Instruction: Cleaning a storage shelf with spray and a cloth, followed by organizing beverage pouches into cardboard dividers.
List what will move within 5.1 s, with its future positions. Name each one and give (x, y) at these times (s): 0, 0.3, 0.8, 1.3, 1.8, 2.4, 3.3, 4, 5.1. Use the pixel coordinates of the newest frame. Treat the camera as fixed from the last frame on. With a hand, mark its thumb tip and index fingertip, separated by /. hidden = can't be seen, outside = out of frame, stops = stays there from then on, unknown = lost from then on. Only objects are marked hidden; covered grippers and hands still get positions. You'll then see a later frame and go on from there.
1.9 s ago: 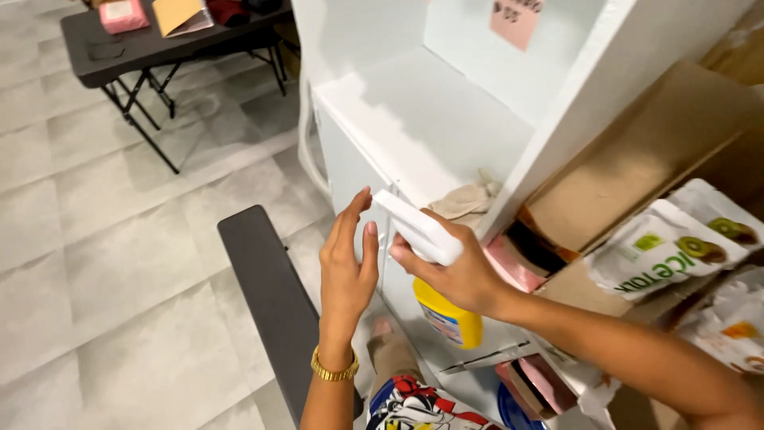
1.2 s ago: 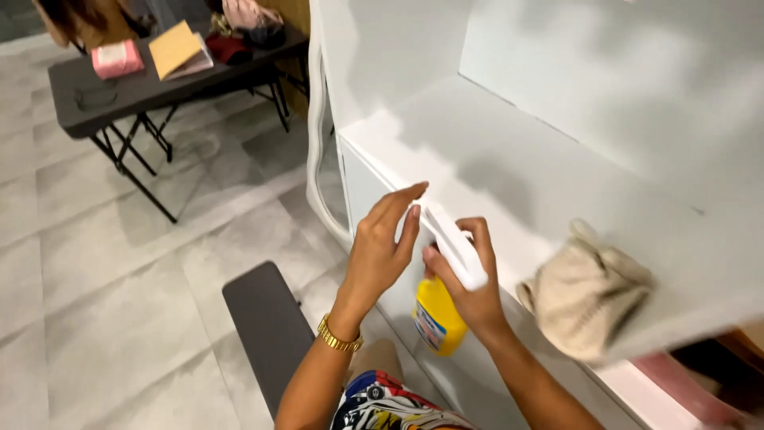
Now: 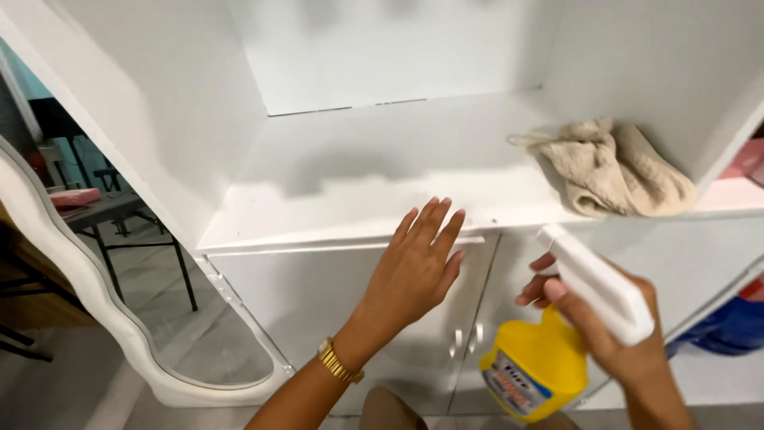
yellow spray bottle: (549, 344) (631, 352) (456, 264) (395, 253) (398, 237) (416, 220) (482, 233) (469, 158) (434, 206)
left hand: (461, 252)/(457, 210) (505, 264)/(501, 227) (290, 219)/(293, 197) (261, 218)/(259, 204) (258, 224)/(258, 211) (256, 220)/(256, 209) (254, 215)/(256, 203) (374, 200)/(332, 115) unknown
right hand: (550, 289)/(542, 262) (601, 266)/(588, 241) (447, 168)/(429, 175) (345, 162)/(351, 184) (335, 138)/(335, 134) (359, 107)/(368, 115) (556, 113)/(513, 103) (597, 177)/(570, 142) (558, 151)/(520, 133)

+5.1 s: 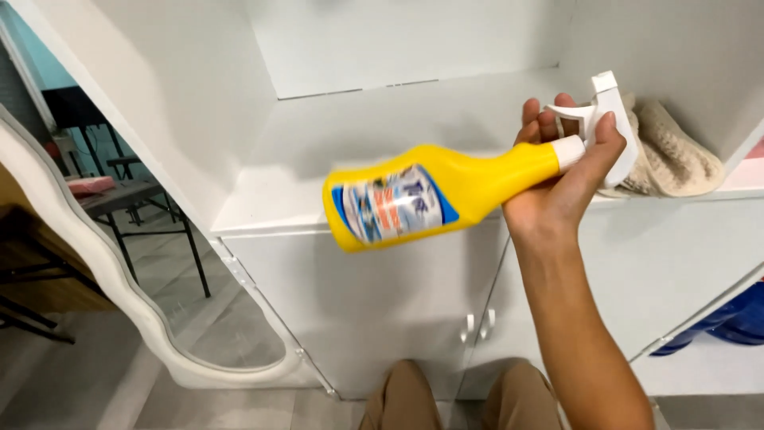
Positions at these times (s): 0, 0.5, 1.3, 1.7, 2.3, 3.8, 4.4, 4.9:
yellow spray bottle: (466, 185) (464, 229) (573, 257) (556, 243) (536, 268) (525, 316) (557, 276) (548, 275)
right hand: (609, 121)/(562, 104) (575, 128)/(517, 131) (551, 162)/(548, 153) (538, 133)/(539, 128) (546, 154)/(515, 174) (585, 192)/(570, 183) (521, 190)/(524, 186) (521, 169)/(512, 187)

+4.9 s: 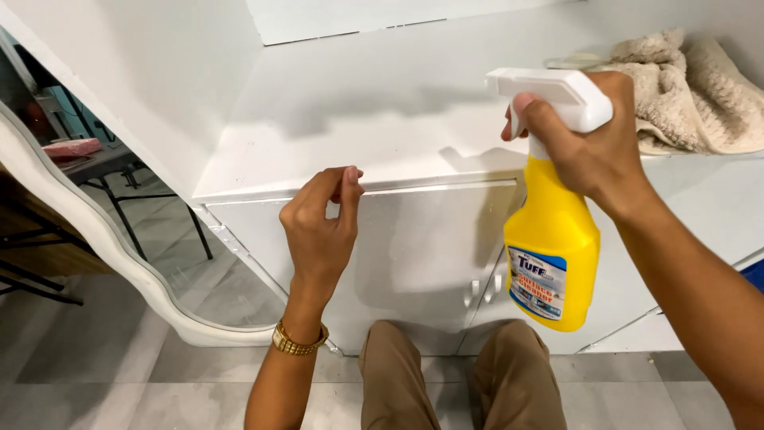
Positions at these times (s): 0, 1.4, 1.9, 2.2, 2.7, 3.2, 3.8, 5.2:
yellow spray bottle: (553, 223) (617, 175) (603, 203) (591, 202) (585, 202) (622, 199) (677, 208) outside
beige knitted cloth: (680, 96) (680, 96) (680, 96) (680, 96) (680, 96) (680, 96) (680, 96) outside
left hand: (356, 169)/(358, 176) (458, 153)/(430, 106) (597, 75)/(610, 0) (591, 78)/(601, 4) (597, 93)/(593, 9) (462, 144)/(437, 83) (380, 127)/(378, 143) (541, 46)/(558, 28)
right hand: (529, 107)/(518, 128) (657, 28)/(674, 11) (653, 73)/(689, 41) (635, 80)/(677, 47) (631, 82)/(667, 48) (652, 66)/(659, 15) (697, 57)/(715, 50) outside

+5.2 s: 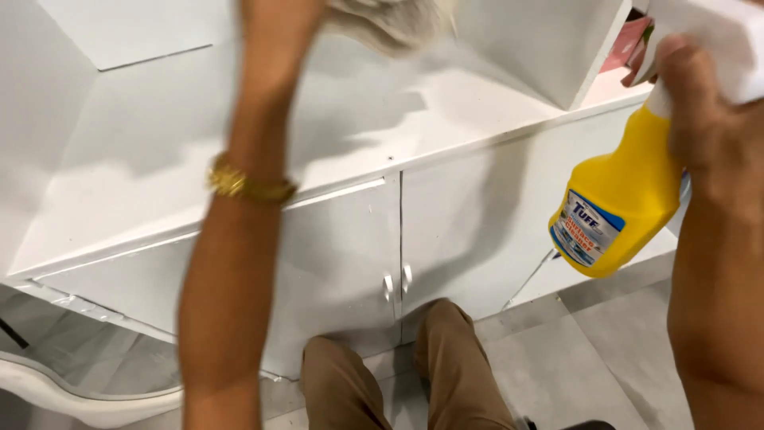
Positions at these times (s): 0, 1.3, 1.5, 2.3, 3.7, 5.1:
yellow spray bottle: (630, 179) (597, 201) (586, 254) (628, 348) (748, 166) (639, 263)
beige knitted cloth: (388, 21) (166, 188) (255, 222) (576, 257) (615, 308) (372, 383)
left hand: (391, 60)/(402, 42) (155, 192)/(128, 143) (229, 216)/(232, 170) (470, 222)/(484, 205) (554, 282)/(570, 258) (317, 350)/(320, 326)
right hand: (676, 43)/(695, 28) (658, 90)/(648, 91) (628, 160)/(664, 139) (593, 302)/(612, 275) outside (436, 298)/(423, 245)

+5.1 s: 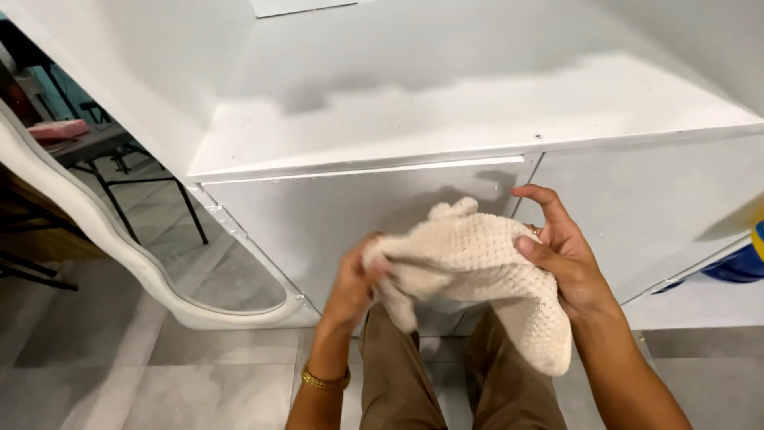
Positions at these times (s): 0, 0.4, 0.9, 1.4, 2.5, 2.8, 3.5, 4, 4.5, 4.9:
beige knitted cloth: (472, 263) (477, 322) (424, 332) (445, 312) (442, 299) (451, 311) (410, 285) (384, 122) (329, 72) (370, 144)
left hand: (401, 264)/(405, 249) (396, 296)/(410, 298) (339, 298)/(356, 291) (359, 314)/(363, 319) (319, 305)/(323, 286) (356, 305)/(350, 286) (408, 332)/(430, 327) (206, 93)/(80, 81) (154, 97)/(60, 80) (155, 98)/(56, 82)
right hand: (521, 242)/(516, 195) (532, 245)/(470, 222) (501, 325)/(477, 285) (541, 301)/(538, 253) (558, 272)/(559, 267) (553, 254)/(557, 232) (442, 312)/(434, 291) (399, 175)/(379, 132) (303, 103)/(302, 77) (384, 193)/(358, 168)

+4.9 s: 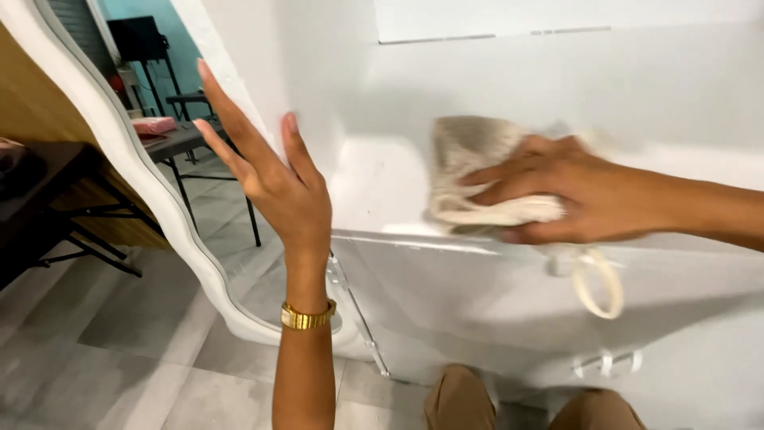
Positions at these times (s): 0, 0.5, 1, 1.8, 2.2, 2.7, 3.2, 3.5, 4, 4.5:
beige knitted cloth: (492, 179) (372, 136) (441, 94) (449, 59) (410, 111) (422, 37) (384, 67) (369, 137) (379, 135) (349, 37)
left hand: (286, 110)/(210, 86) (251, 133)/(248, 49) (310, 114)/(278, 68) (310, 119)/(325, 67) (310, 124)/(328, 76) (332, 131)/(343, 97) (336, 127)/(333, 81) (352, 147)/(321, 80) (339, 179)/(261, 105) (347, 164)/(295, 100)
right hand: (502, 235)/(472, 203) (365, 203)/(341, 170) (426, 134)/(415, 98) (435, 88)/(426, 65) (410, 150)/(392, 126) (391, 53)/(401, 42) (355, 90)/(368, 87) (355, 193)/(345, 167) (376, 137)/(369, 125) (354, 37)/(363, 21)

